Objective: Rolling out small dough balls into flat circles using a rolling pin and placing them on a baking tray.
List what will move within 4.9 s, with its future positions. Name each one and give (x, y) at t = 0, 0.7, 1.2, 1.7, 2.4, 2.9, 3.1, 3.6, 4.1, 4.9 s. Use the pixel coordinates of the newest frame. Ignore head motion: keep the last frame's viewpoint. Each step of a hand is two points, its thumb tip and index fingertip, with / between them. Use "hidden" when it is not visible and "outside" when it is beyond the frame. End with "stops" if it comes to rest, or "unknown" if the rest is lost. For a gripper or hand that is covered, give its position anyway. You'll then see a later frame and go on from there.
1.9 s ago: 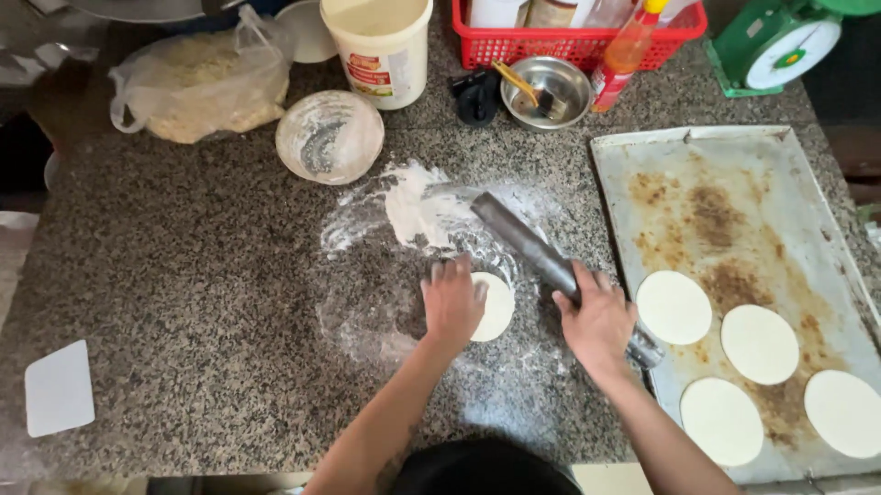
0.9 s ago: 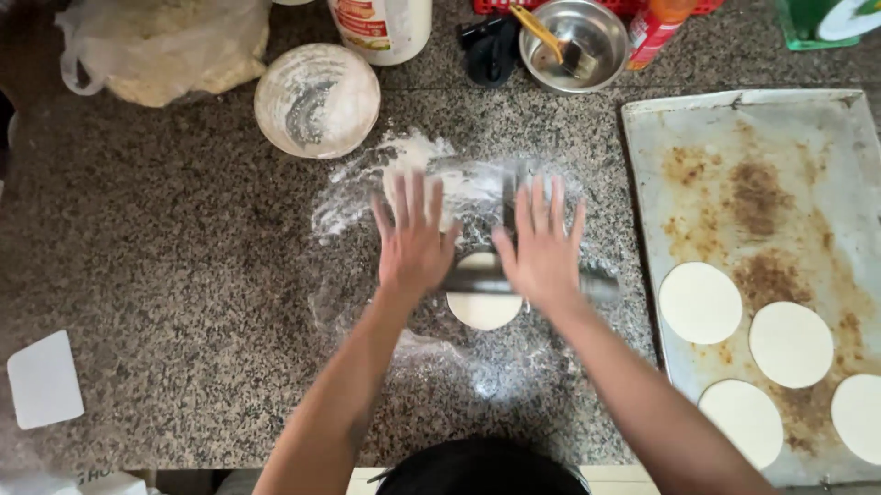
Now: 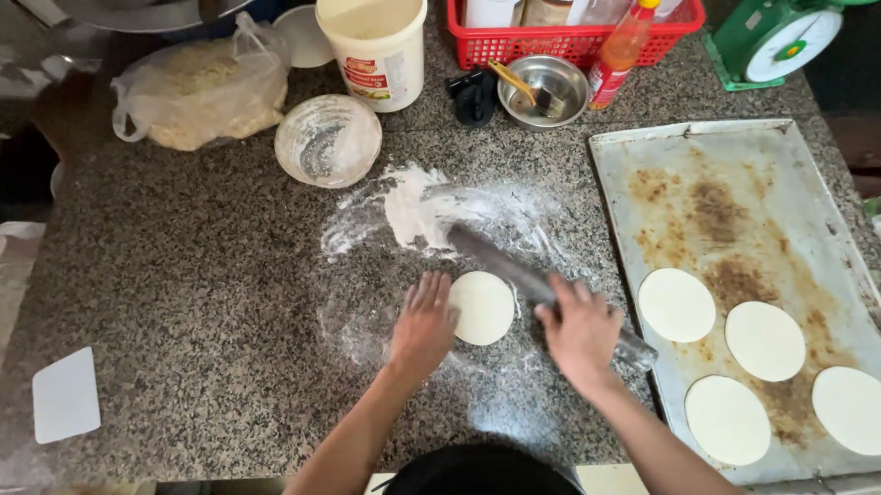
dark metal rolling pin: (552, 294) (499, 300) (482, 262) (493, 341) (557, 279) (500, 323) (486, 291) (489, 311) (577, 280) (491, 325)
flat white dough circle: (480, 308) (480, 308) (480, 308) (480, 308) (500, 319) (475, 293) (475, 293) (475, 293) (477, 302) (471, 290)
left hand: (456, 308)/(446, 278) (427, 315)/(425, 280) (435, 204)/(417, 173) (449, 382)/(455, 337) (502, 308)/(498, 312) (452, 332)/(440, 296) (454, 256)/(434, 226) (461, 313)/(453, 282) (472, 294)/(466, 260) (444, 334)/(435, 297)
right hand: (538, 306)/(547, 279) (497, 322)/(497, 290) (467, 209)/(489, 163) (511, 363)/(487, 322) (543, 295)/(559, 266) (488, 340)/(489, 305) (472, 260)/(489, 232) (472, 323)/(494, 269) (567, 298)/(578, 262) (501, 343)/(483, 311)

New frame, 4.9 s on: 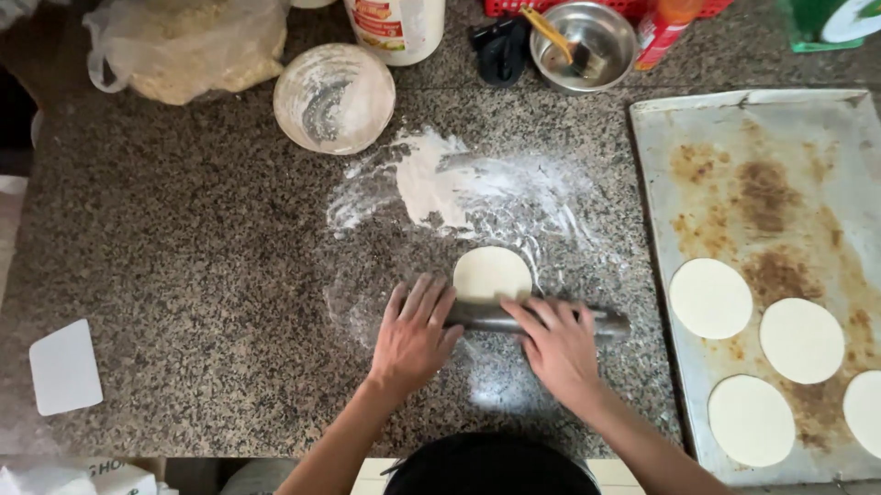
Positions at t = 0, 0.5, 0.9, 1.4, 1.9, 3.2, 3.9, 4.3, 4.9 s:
dark metal rolling pin: (512, 319) (513, 266) (530, 322) (606, 272) (513, 323) (601, 271) (512, 309) (508, 253) (514, 270)
flat white dough circle: (491, 282) (491, 282) (491, 282) (505, 297) (495, 282) (485, 288) (493, 272) stops
left hand: (461, 328)/(453, 288) (478, 225)/(460, 185) (448, 326)/(456, 290) (533, 290)/(518, 279) (462, 316)/(452, 286) (496, 260)/(466, 230) (463, 311)/(454, 276) (462, 189)/(443, 150) (476, 228)/(458, 193)
right hand: (520, 335)/(503, 302) (501, 230)/(528, 184) (535, 339)/(525, 299) (585, 290)/(610, 259) (512, 340)/(507, 308) (586, 291)/(610, 258) (514, 327)/(504, 294) (506, 200)/(534, 160) (493, 235)/(520, 191)

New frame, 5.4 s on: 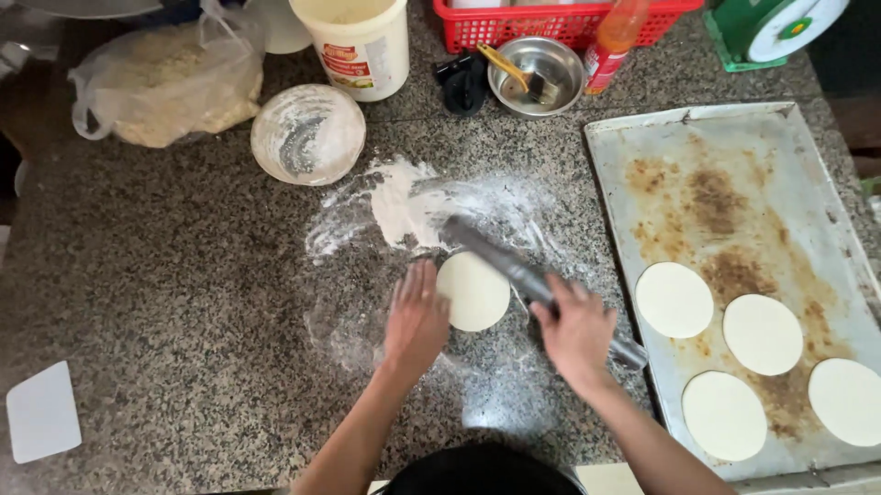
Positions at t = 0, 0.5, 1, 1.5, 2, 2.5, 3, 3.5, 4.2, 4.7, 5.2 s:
dark metal rolling pin: (545, 292) (570, 260) (484, 321) (483, 298) (480, 288) (552, 284) (565, 268) (482, 312) (491, 336) (568, 284) (503, 310)
flat white dough circle: (472, 290) (492, 295) (462, 287) (462, 287) (462, 287) (465, 295) (490, 302) (461, 289) (461, 289) (464, 300) (466, 293)
left hand: (449, 300)/(435, 264) (480, 284)/(476, 289) (433, 318)/(417, 286) (439, 298)/(437, 268) (439, 270)/(427, 233) (453, 290)/(439, 255) (475, 290)/(461, 287) (432, 301)/(415, 267) (431, 368)/(442, 326) (464, 284)/(449, 275) (426, 315)/(421, 282)
right hand: (533, 309)/(544, 281) (556, 279)/(577, 249) (475, 328)/(480, 288) (475, 287)/(484, 251) (460, 266)/(483, 227) (539, 301)/(553, 270) (551, 286)/(570, 255) (479, 310)/(479, 272) (498, 354)/(478, 320) (554, 302)/(570, 271) (497, 331)/(493, 300)

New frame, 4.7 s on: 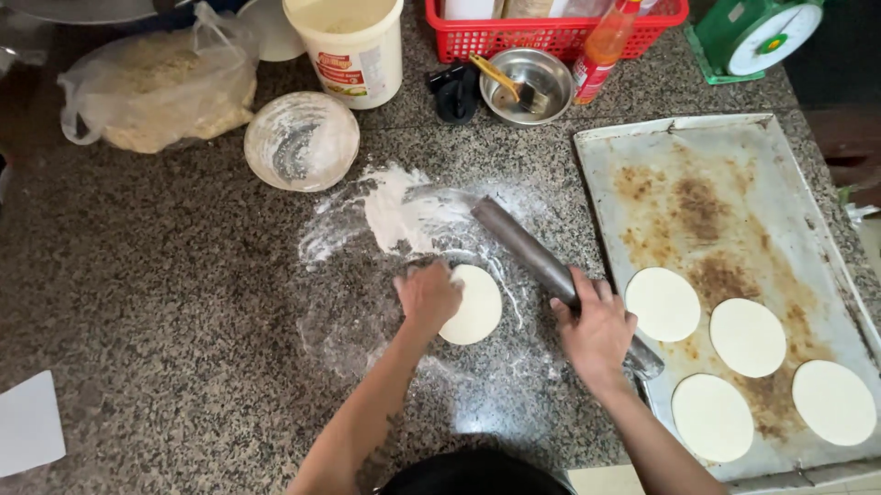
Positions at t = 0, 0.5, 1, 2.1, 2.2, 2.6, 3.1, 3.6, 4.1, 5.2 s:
dark metal rolling pin: (567, 287) (504, 313) (479, 277) (573, 283) (564, 275) (493, 329) (487, 301) (548, 297) (565, 278) (489, 313)
flat white dough circle: (465, 304) (467, 296) (467, 296) (506, 317) (495, 309) (472, 293) (472, 293) (474, 303) (505, 305) (464, 294)
left hand: (465, 288)/(449, 279) (430, 317)/(425, 284) (428, 214)/(413, 183) (506, 304)/(501, 307) (485, 301)/(478, 298) (448, 336)/(434, 304) (452, 286)/(438, 255) (463, 307)/(444, 267) (498, 296)/(495, 300) (461, 315)/(453, 280)
right hand: (553, 305)/(569, 275) (498, 334)/(494, 303) (474, 226)/(500, 190) (561, 299)/(581, 272) (552, 294)/(570, 264) (492, 348)/(486, 305) (470, 293)/(488, 248) (537, 314)/(550, 285) (555, 297)/(575, 267) (493, 293)/(499, 262)

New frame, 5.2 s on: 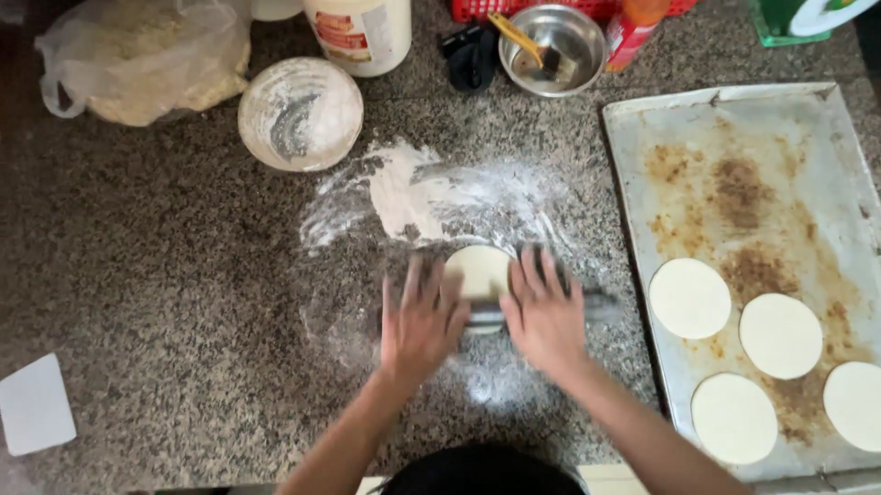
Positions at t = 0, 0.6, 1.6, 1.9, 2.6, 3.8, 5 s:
dark metal rolling pin: (498, 313) (508, 329) (506, 312) (490, 308) (489, 290) (596, 274) (491, 306)
flat white dough circle: (480, 287) (480, 287) (480, 287) (480, 287) (480, 287) (508, 311) (467, 295)
left hand: (468, 314)/(461, 275) (449, 352)/(455, 318) (440, 323)/(437, 288) (445, 282)/(429, 246) (458, 270)/(438, 221) (499, 303)/(496, 303) (455, 295)/(442, 260)
right hand: (503, 293)/(512, 257) (517, 345)/(500, 306) (504, 333)/(501, 302) (477, 296)/(485, 260) (480, 270)/(501, 226) (580, 301)/(602, 268) (489, 289)/(499, 253)

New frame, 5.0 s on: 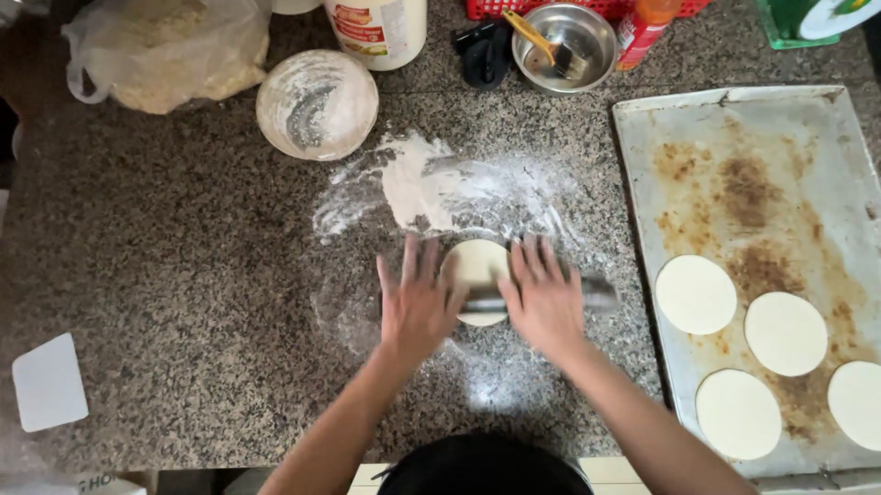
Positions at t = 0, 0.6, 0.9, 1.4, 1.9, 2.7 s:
dark metal rolling pin: (501, 298) (452, 323) (410, 256) (402, 258) stops
flat white dough circle: (479, 282) (479, 282) (478, 289) (480, 312) (544, 333) (769, 318)
left hand: (467, 285)/(454, 251) (419, 343)/(441, 314) (394, 303)/(383, 268) (481, 302)/(484, 257) (544, 319)/(554, 305) (782, 297)/(762, 282)
right hand: (501, 280)/(511, 244) (540, 316)/(561, 280) (495, 270)/(497, 241) (490, 298)/(490, 291) (589, 301)/(539, 285) (800, 311)/(774, 309)

